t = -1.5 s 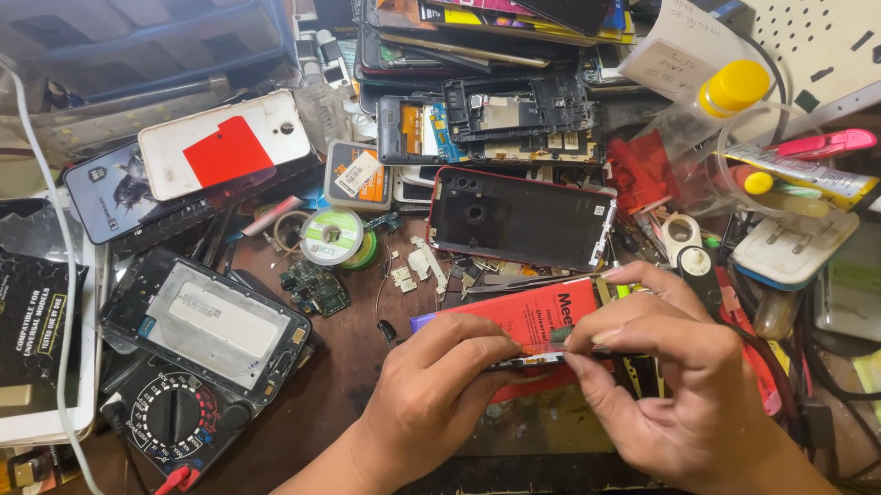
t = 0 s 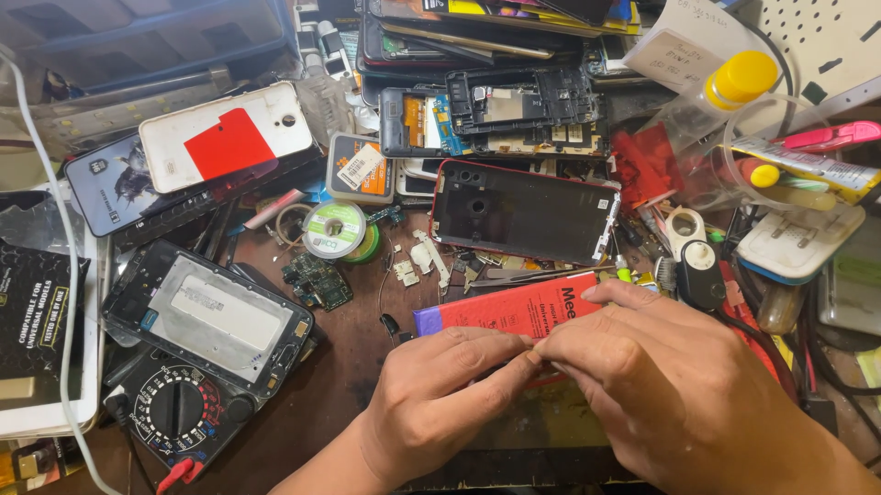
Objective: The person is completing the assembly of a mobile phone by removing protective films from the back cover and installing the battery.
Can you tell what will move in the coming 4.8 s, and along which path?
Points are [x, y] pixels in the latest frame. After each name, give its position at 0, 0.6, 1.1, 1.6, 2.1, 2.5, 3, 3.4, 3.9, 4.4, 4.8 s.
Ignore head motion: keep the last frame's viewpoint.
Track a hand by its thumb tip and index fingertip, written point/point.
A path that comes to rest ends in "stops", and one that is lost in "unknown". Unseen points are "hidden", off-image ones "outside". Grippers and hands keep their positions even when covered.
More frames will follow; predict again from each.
left hand: [523, 372]/[535, 357] [516, 365]/[530, 353] [513, 365]/[530, 349] [510, 364]/[530, 348] [503, 364]/[527, 348] [501, 364]/[529, 348] [507, 361]/[528, 349] stops
right hand: [581, 358]/[553, 348] [567, 370]/[596, 370] [577, 393]/[609, 392] [588, 411]/[601, 408] [575, 414]/[586, 412] [581, 413]/[594, 410] [588, 416]/[596, 408] [583, 415]/[592, 406] [585, 418]/[596, 400] [583, 408]/[591, 403] [585, 418]/[591, 397]

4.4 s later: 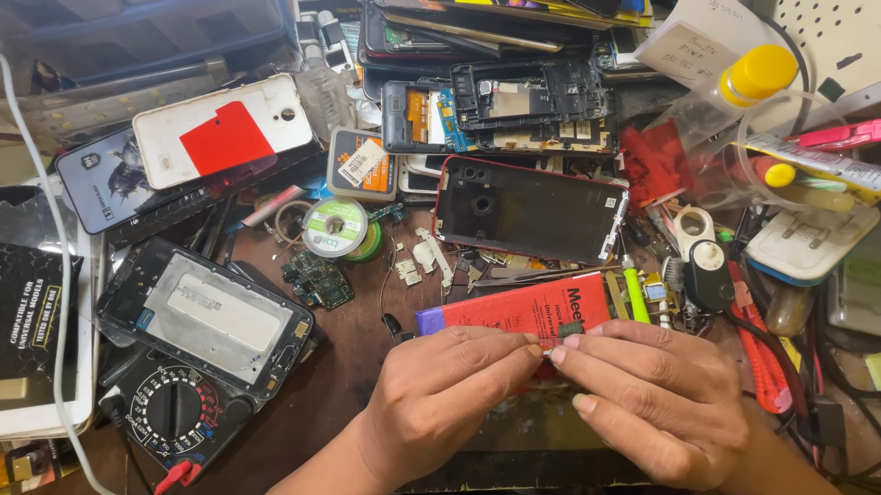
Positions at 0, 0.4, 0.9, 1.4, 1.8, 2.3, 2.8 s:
clear protective film strip: hidden hidden hidden hidden hidden [603, 346] [633, 257]
left hand: [518, 371]/[534, 356] [519, 369]/[533, 353] [516, 371]/[537, 357] [526, 379]/[536, 362] [526, 382]/[536, 364] [520, 380]/[536, 358] [510, 339]/[504, 324]
right hand: [589, 413]/[599, 409] [592, 424]/[598, 403] [590, 427]/[595, 399] [563, 371]/[606, 342] [562, 368]/[598, 322] [576, 351]/[615, 308] [651, 271]/[719, 229]

